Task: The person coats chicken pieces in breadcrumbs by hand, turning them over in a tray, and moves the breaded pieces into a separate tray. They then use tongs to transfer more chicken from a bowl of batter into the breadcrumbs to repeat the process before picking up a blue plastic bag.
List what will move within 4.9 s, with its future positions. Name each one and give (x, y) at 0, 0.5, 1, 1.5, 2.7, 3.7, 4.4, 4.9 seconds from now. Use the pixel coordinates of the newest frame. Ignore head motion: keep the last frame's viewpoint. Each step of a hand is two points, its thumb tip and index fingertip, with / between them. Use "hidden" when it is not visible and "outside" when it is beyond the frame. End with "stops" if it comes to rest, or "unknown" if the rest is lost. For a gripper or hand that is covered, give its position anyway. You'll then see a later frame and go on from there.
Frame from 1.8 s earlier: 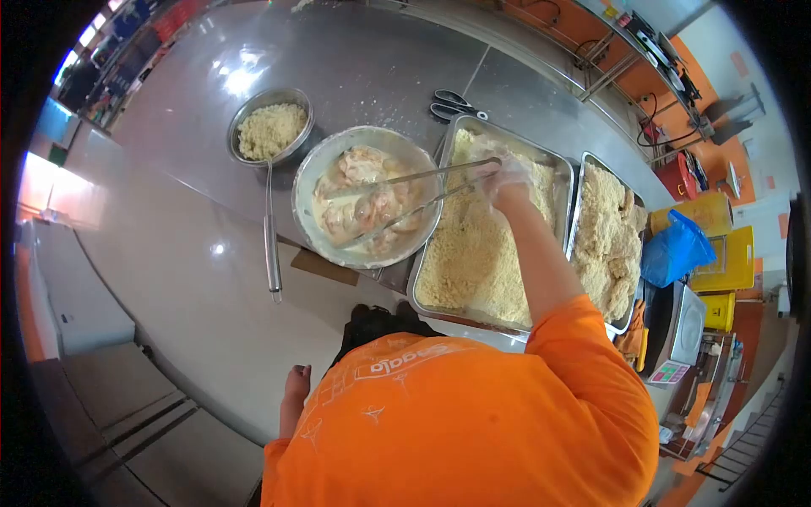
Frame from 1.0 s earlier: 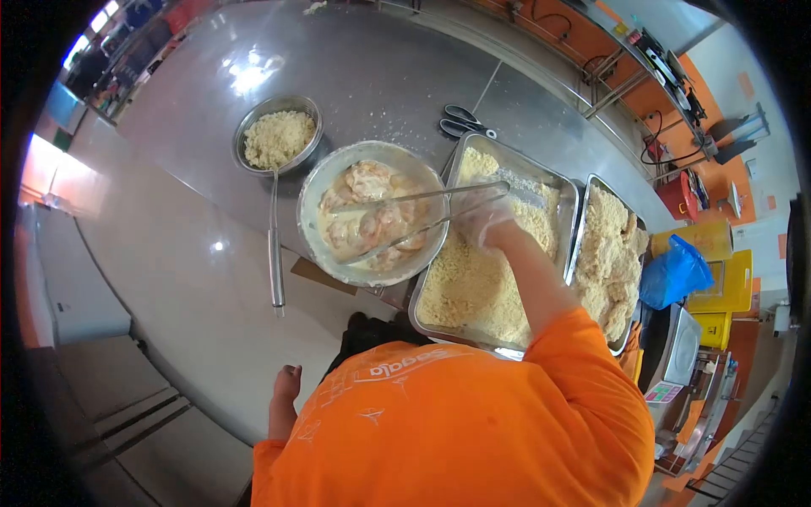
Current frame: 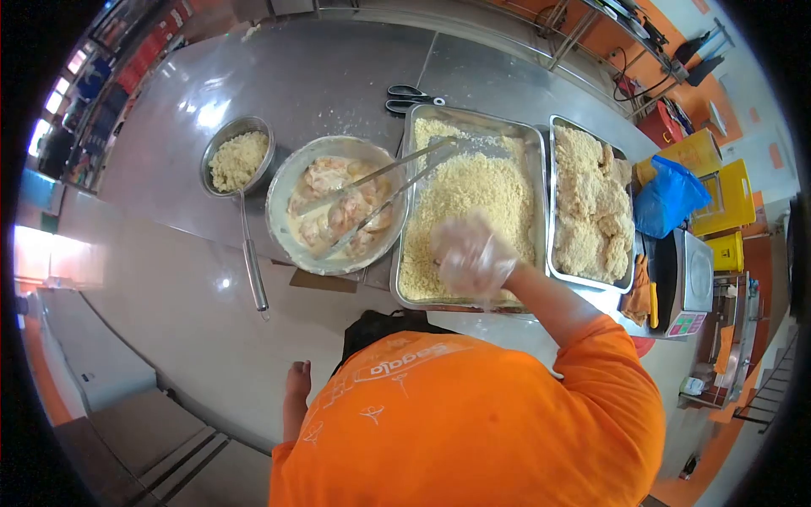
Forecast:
left hand: (307, 363)/(305, 368) (311, 369)/(308, 375) (310, 362)/(309, 366) (305, 360)/(303, 364) (308, 363)/(304, 367) (310, 367)/(306, 373) (317, 381)/(313, 386) (320, 380)/(318, 384)
right hand: (452, 268)/(434, 250) (465, 173)/(464, 160) (462, 179)/(463, 169) (483, 171)/(486, 164) (486, 200)/(480, 180) (443, 259)/(443, 223) (467, 160)/(469, 150) (454, 161)/(452, 156)

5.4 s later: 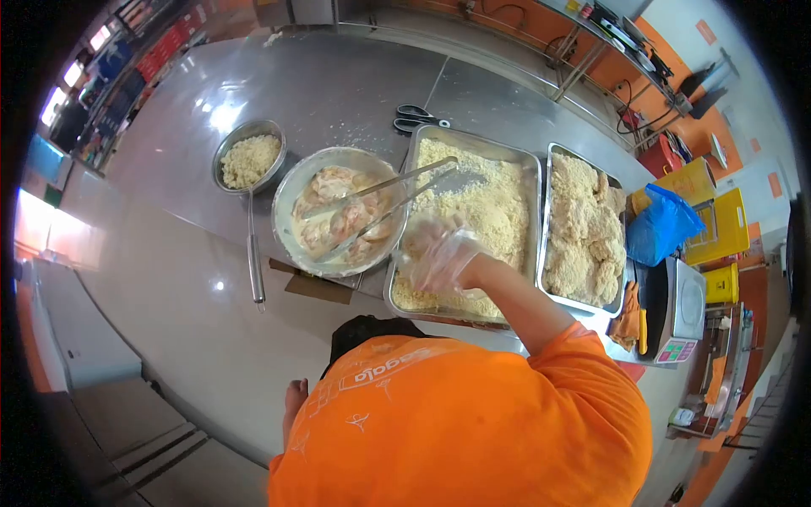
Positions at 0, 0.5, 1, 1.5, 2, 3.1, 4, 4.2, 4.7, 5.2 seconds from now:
left hand: (304, 380)/(302, 386) (301, 372)/(299, 376) (305, 379)/(302, 384) (308, 383)/(306, 388) (303, 377)/(300, 382) (302, 372)/(299, 379) (312, 346)/(311, 352) (318, 360)/(313, 366) (326, 360)/(323, 365) (299, 369)/(296, 375)
right hand: (416, 271)/(410, 247) (464, 231)/(468, 219) (444, 214)/(446, 188) (435, 196)/(449, 183) (433, 255)/(431, 228) (424, 214)/(426, 188) (479, 197)/(485, 173) (491, 194)/(484, 176) (466, 217)/(465, 212) (436, 207)/(447, 188)

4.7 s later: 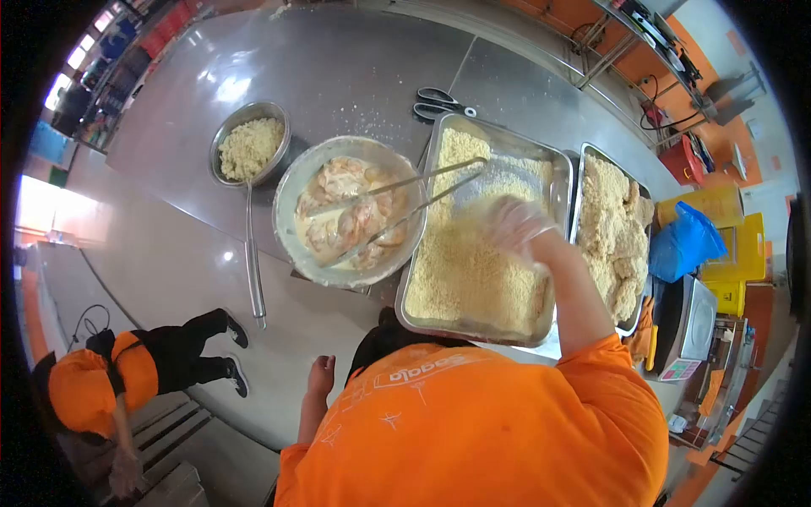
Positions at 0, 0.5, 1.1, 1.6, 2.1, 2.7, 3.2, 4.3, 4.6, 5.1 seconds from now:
left hand: (331, 358)/(327, 362) (303, 363)/(300, 368) (303, 364)/(300, 369) (309, 356)/(306, 359) (304, 348)/(301, 352) (306, 369)/(303, 373) (305, 361)/(302, 365) (308, 364)/(306, 367) (323, 363)/(321, 366) (309, 370)/(306, 375)
right hand: (490, 226)/(489, 219) (458, 211)/(471, 188) (494, 200)/(500, 176) (538, 206)/(542, 197) (521, 312)/(517, 292) (468, 300)/(460, 281) (505, 212)/(508, 203) (473, 217)/(479, 190) (467, 215)/(468, 195) (512, 207)/(513, 189)

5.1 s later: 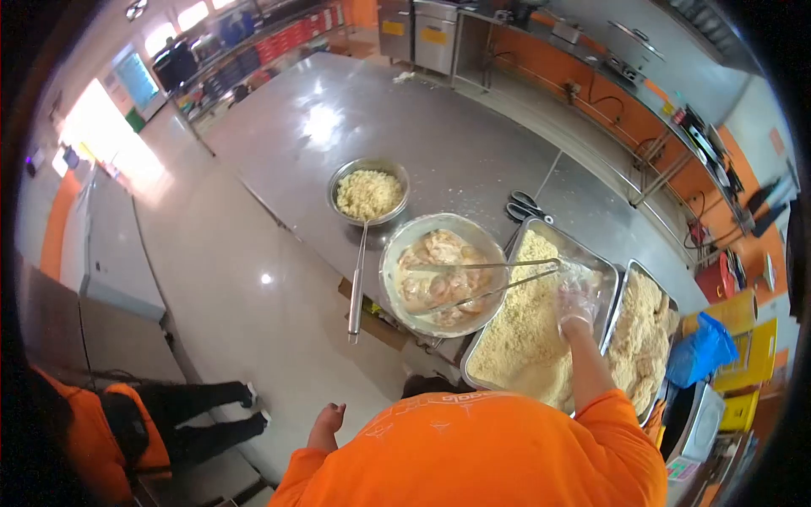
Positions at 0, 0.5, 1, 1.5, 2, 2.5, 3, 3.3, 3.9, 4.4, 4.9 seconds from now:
breaded chicken fillet: hidden (556, 343) (570, 320) (661, 336) (625, 372) stops
left hand: (343, 402)/(336, 406) (342, 382)/(335, 382) (345, 385)/(337, 384) unknown
right hand: (564, 305)/(568, 290) (559, 336)/(557, 332) (588, 325)/(595, 301) (687, 345)/(692, 323) (651, 369)/(651, 367) (647, 383)/(648, 376) (538, 361)/(554, 335) (516, 337)/(520, 329) (651, 364)/(652, 358) (632, 351)/(644, 333) (658, 344)/(675, 334)

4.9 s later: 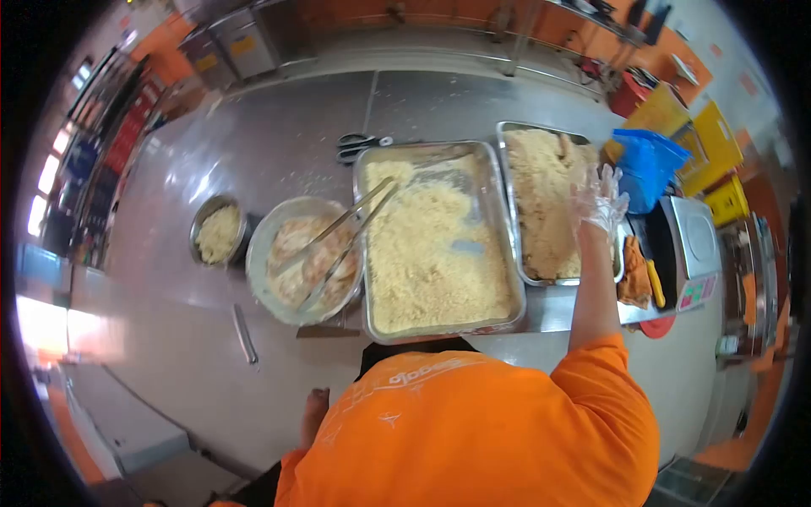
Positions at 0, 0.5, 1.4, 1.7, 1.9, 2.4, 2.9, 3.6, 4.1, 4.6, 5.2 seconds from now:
left hand: (327, 389)/(320, 393) (336, 385)/(331, 387) (326, 397)/(324, 401) (324, 413)/(323, 418) (323, 406)/(321, 411) (325, 408)/(323, 413) (319, 396)/(316, 400) (319, 405)/(318, 410) (322, 402)/(318, 405) (322, 403)/(319, 407) (325, 419)/(322, 424)
right hand: (573, 189)/(589, 168) (401, 256)/(389, 240) (403, 279)/(397, 245) (443, 249)/(440, 232) (429, 218)/(425, 208) (427, 209)/(419, 201) (468, 197)/(468, 184) (471, 270)/(468, 265) (483, 231)/(475, 227) (433, 210)/(424, 208) (455, 190)/(448, 194)

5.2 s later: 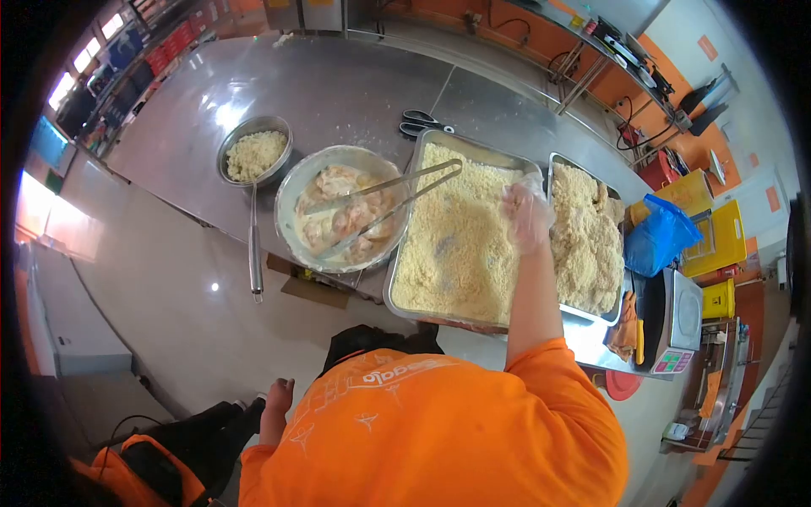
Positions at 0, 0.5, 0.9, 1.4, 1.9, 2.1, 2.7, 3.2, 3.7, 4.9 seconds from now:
left hand: (292, 381)/(286, 385) (295, 364)/(289, 367) (290, 374)/(284, 377) (294, 365)/(288, 368) (294, 375)/(288, 378) (294, 372)/(288, 375) (291, 377)/(288, 380) (316, 442)/(318, 451) (280, 371)/(277, 375) (292, 383)/(287, 383)
right hand: (508, 195)/(500, 195) (516, 200)/(514, 201) (523, 211)/(520, 203) (430, 296)/(433, 293) (485, 241)/(479, 237) (522, 229)/(516, 224) (294, 108)/(284, 106) (217, 122)/(232, 120) (471, 183)/(480, 174) (383, 214)/(399, 208)

